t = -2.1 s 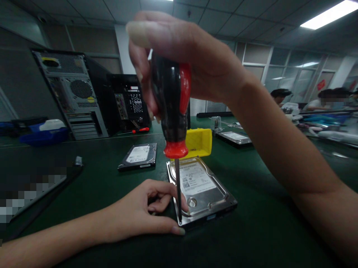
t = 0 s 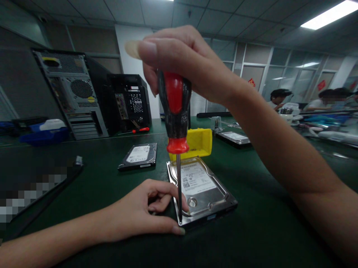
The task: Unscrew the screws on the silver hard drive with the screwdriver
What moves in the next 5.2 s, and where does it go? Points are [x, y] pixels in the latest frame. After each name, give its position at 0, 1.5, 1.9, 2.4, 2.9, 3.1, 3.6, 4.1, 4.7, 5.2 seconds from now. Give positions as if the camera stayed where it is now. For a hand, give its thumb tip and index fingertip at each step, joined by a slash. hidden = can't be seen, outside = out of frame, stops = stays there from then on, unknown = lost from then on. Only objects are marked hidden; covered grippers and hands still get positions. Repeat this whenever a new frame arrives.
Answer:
red and black screwdriver: [176, 119] [176, 117] [175, 117] [169, 116] [171, 113] [173, 113] [173, 113] [169, 115] [165, 115] [173, 112]
right hand: [144, 53]/[148, 87] [147, 52]/[149, 89] [144, 53]/[149, 91] [149, 76]/[131, 77] [154, 79]/[146, 72] [155, 80]/[149, 71] [142, 80]/[149, 78] [134, 79]/[144, 83] [142, 82]/[129, 80] [155, 49]/[143, 74]

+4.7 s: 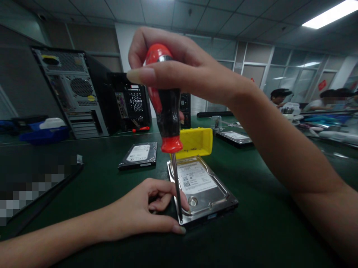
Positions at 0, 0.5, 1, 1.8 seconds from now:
red and black screwdriver: [168, 112] [176, 109] [175, 108] [173, 112]
right hand: [145, 77]/[131, 76] [159, 41]/[145, 69] [152, 49]/[143, 70] [172, 26]/[167, 101]

